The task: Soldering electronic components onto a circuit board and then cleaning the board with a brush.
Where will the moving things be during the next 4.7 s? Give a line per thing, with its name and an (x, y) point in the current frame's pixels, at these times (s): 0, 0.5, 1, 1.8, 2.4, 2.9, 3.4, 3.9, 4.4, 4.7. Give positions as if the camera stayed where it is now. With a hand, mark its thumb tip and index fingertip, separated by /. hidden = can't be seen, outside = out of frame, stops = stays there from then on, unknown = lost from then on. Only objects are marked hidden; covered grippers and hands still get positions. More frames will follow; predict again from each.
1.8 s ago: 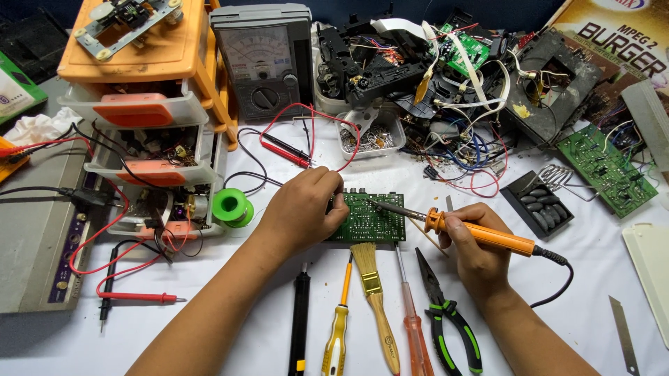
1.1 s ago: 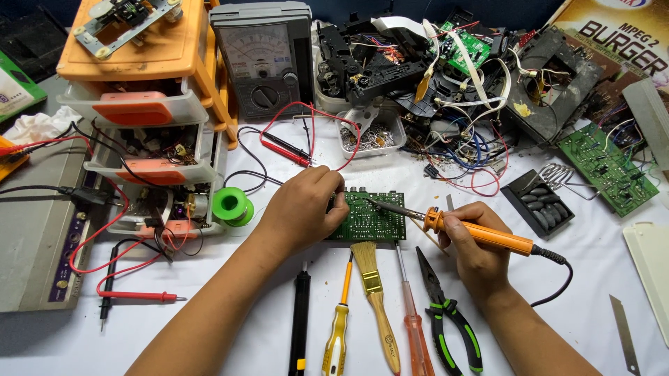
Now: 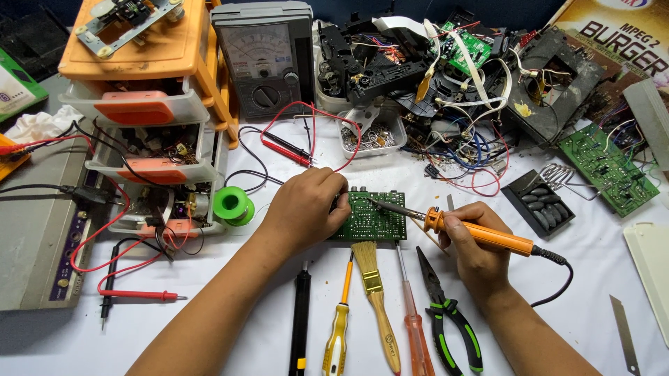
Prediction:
orange soldering iron: (457, 227) (456, 227) (457, 227) outside outside (644, 189) (641, 205) stops
thin solder wire: (358, 193) (359, 194) (359, 195) (316, 152) (317, 152) (316, 150) (312, 146) (327, 190) (268, 245) (320, 283)
left hand: (343, 194)/(342, 188) (344, 194)/(342, 188) (347, 194)/(344, 188) (311, 164)/(304, 164) (313, 166)/(297, 181) (310, 166)/(298, 185) (305, 158)/(305, 173) (315, 192)/(315, 198) (277, 296)/(283, 287) (269, 261)/(279, 238)
right hand: (452, 219)/(445, 219) (452, 217)/(445, 220) (451, 217)/(444, 219) outside outside/(668, 171) (650, 171)/(646, 177) (643, 207)/(647, 190) (576, 256)/(563, 248) (460, 243)/(454, 230) (446, 223)/(439, 208)

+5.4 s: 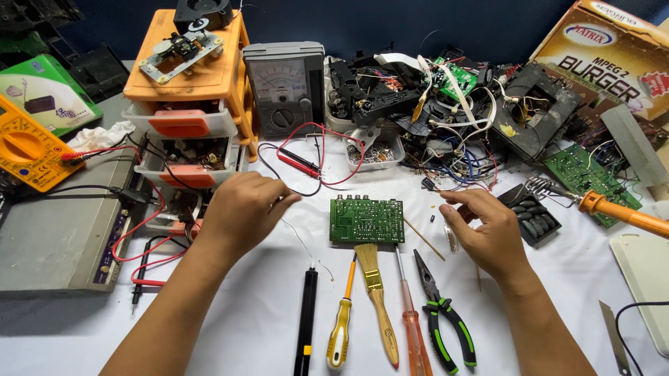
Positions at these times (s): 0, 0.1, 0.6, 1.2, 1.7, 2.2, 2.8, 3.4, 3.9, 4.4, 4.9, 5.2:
small metal blade: (451, 236) (451, 236) (451, 236) (438, 204) (450, 185) (439, 191) (407, 193) (396, 188) (386, 185) (382, 181) (389, 180) (391, 182)
left hand: (295, 194)/(283, 197) (300, 190)/(285, 200) (348, 229)/(352, 184) (343, 248)/(342, 183) (342, 245)/(341, 182) (342, 245)/(342, 182) (342, 245)/(343, 183) (345, 244)/(343, 184) (347, 243)/(346, 193) stops
right hand: (444, 206)/(442, 192) (445, 205)/(445, 192) (457, 221)/(457, 204) (447, 230)/(449, 210) (470, 212)/(465, 190) (457, 210)/(449, 196) (425, 214)/(415, 210) (416, 209)/(403, 201) (397, 205)/(391, 199) (399, 205)/(391, 199) (407, 201)/(401, 196) (412, 203)/(405, 197)

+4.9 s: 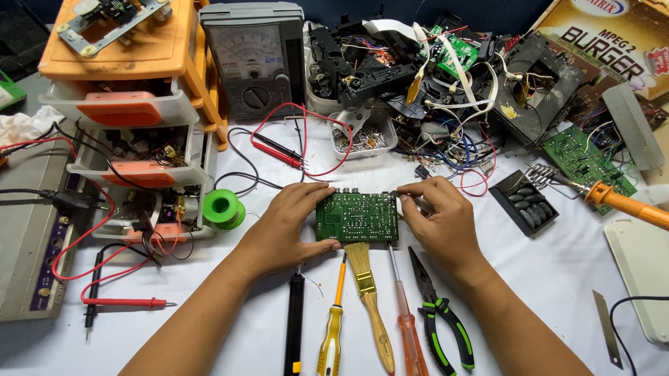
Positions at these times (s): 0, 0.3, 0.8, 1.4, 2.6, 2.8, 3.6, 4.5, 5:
small metal blade: (398, 194) (399, 194) (403, 198) (402, 200) (401, 203) (402, 203) (446, 190) (432, 184) (440, 201)
left hand: (337, 245)/(335, 188) (337, 244)/(335, 187) (337, 244)/(335, 188) (338, 244)/(335, 188) (338, 244)/(335, 188) (339, 244)/(335, 187) (337, 244)/(334, 185) (328, 218)/(321, 173) (322, 212)/(319, 175)
right hand: (403, 196)/(396, 190) (408, 197)/(401, 191) (412, 201)/(404, 194) (410, 203)/(402, 197) (407, 205)/(399, 199) (407, 206)/(398, 200) (455, 197)/(444, 177) (435, 199)/(431, 195) (446, 167)/(447, 172)

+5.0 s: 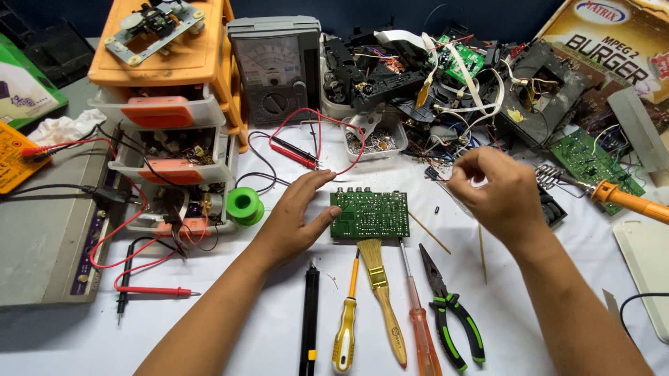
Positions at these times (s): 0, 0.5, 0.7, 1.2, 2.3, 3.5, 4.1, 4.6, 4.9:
wooden-handled paintbrush: (380, 294) (380, 294) (380, 294) (380, 294) (379, 292) (401, 179) (370, 191) (360, 206) (369, 182)
left hand: (338, 208)/(335, 174) (335, 207)/(334, 173) (335, 207)/(334, 174) (319, 198)/(319, 162) (322, 198)/(327, 178) (343, 246)/(313, 156) stops
right hand: (455, 167)/(456, 171) (406, 128)/(398, 116) (423, 159)/(408, 130) (449, 205)/(441, 195) (381, 307)/(380, 307) (373, 199)/(373, 185) (345, 207)/(342, 192) (340, 221)/(335, 210) (349, 202)/(349, 194)

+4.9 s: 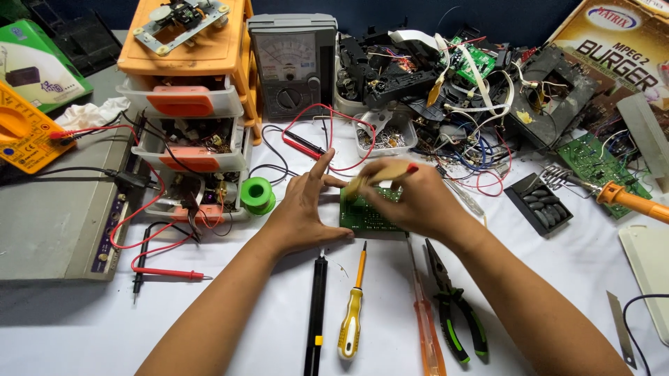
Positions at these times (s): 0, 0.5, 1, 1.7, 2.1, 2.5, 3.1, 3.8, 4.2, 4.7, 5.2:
wooden-handled paintbrush: (379, 175) (374, 194) (372, 196) (381, 179) (386, 181) (400, 166) (390, 193) (399, 196) (406, 199) (424, 194) (393, 227)
left hand: (349, 235)/(329, 149) (348, 236)/(333, 151) (349, 236)/(337, 153) (350, 237)/(340, 155) stops
right hand: (360, 193)/(360, 186) (356, 208)/(350, 196) (355, 211)/(348, 196) (366, 187)/(359, 175) (368, 190)/(361, 178) (374, 184)/(370, 168) (372, 202)/(364, 186) (378, 203)/(374, 185) (386, 204)/(384, 190) (396, 199)/(395, 188) (371, 229)/(363, 211)

